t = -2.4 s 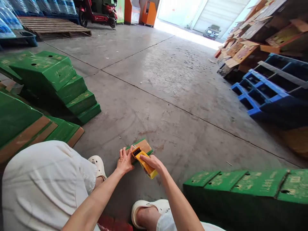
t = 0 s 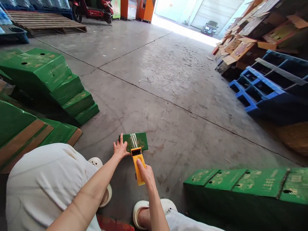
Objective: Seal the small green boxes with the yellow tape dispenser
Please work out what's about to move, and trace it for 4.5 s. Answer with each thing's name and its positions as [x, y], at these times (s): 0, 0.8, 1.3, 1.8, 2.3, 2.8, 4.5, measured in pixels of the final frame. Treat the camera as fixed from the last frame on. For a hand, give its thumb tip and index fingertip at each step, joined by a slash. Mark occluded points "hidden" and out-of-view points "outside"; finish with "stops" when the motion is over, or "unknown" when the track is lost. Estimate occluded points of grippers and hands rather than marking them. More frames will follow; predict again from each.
yellow tape dispenser: [139, 165] [137, 172] [138, 166] [137, 167] [137, 168] [151, 163] [165, 163]
small green box with brown side: [134, 142] [135, 144] [134, 141] [134, 142] [135, 143] [134, 141] [139, 166]
left hand: [130, 153]/[126, 146] [129, 154]/[127, 147] [125, 153]/[125, 145] [126, 153]/[126, 146] [127, 153]/[126, 146] [135, 147]/[134, 137] [140, 161]/[141, 156]
right hand: [137, 159]/[137, 169] [136, 164]/[134, 175] [138, 158]/[136, 166] [139, 157]/[136, 165] [137, 158]/[136, 164] [152, 157]/[147, 165] [154, 161]/[157, 166]

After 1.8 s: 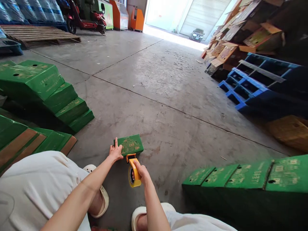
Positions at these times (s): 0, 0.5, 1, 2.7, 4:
yellow tape dispenser: [133, 170] [134, 172] [148, 165] [161, 163] [162, 187]
small green box with brown side: [129, 145] [131, 146] [130, 144] [135, 169] [141, 180]
left hand: [121, 157]/[121, 150] [122, 157]/[122, 150] [131, 150]/[129, 140] [136, 164]/[137, 159] [132, 185]/[133, 168]
right hand: [135, 160]/[133, 168] [133, 161]/[132, 168] [148, 159]/[143, 168] [149, 162]/[153, 168] [157, 180]/[154, 188]

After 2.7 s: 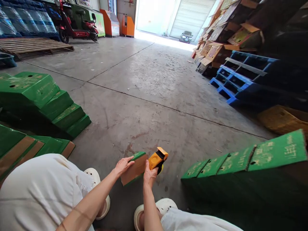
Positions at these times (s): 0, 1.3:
yellow tape dispenser: [157, 160] [161, 183]
small green box with brown side: [134, 168] [140, 178]
left hand: [134, 163]/[135, 158] [131, 183]/[132, 167]
right hand: [146, 160]/[151, 165] [155, 177]/[153, 185]

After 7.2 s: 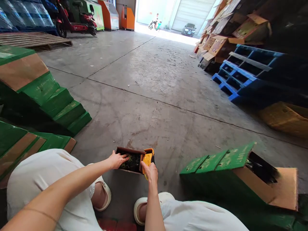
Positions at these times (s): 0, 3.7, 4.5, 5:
left hand: [119, 164]/[131, 160] [125, 148]/[121, 147] [121, 156]/[117, 151] [121, 156]/[117, 149]
right hand: [143, 162]/[147, 166] [142, 162]/[149, 163] [144, 162]/[148, 165] [141, 170]/[150, 168]

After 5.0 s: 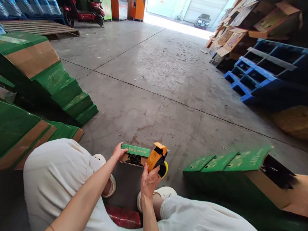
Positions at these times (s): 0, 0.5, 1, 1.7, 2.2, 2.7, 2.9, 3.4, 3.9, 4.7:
yellow tape dispenser: [158, 160] [151, 155] [145, 150] [164, 154] [155, 153] [164, 163] [157, 157] [157, 156] [157, 157] [157, 160]
left hand: [126, 150]/[123, 143] [128, 149]/[124, 142] [127, 151]/[127, 143] [133, 166]/[136, 150] [134, 165]/[136, 150] [133, 166]/[137, 151] [133, 166]/[137, 151] [134, 166]/[137, 150] [133, 166]/[137, 156] [131, 163]/[137, 156]

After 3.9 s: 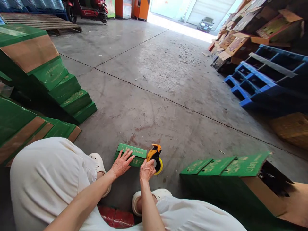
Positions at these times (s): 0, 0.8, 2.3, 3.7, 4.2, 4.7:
yellow tape dispenser: [154, 158] [155, 161] [141, 154] [142, 150] hidden hidden
small green box with flaps: [131, 155] [131, 156] [127, 151] [129, 153] [129, 154] [132, 156]
left hand: [130, 166]/[134, 156] [128, 163]/[134, 156] [128, 157]/[130, 148] [125, 163]/[128, 143] [122, 156]/[125, 144] [121, 153]/[124, 149]
right hand: [147, 159]/[149, 160] [148, 160]/[149, 161] [150, 150]/[145, 148] [134, 151]/[138, 153] unknown

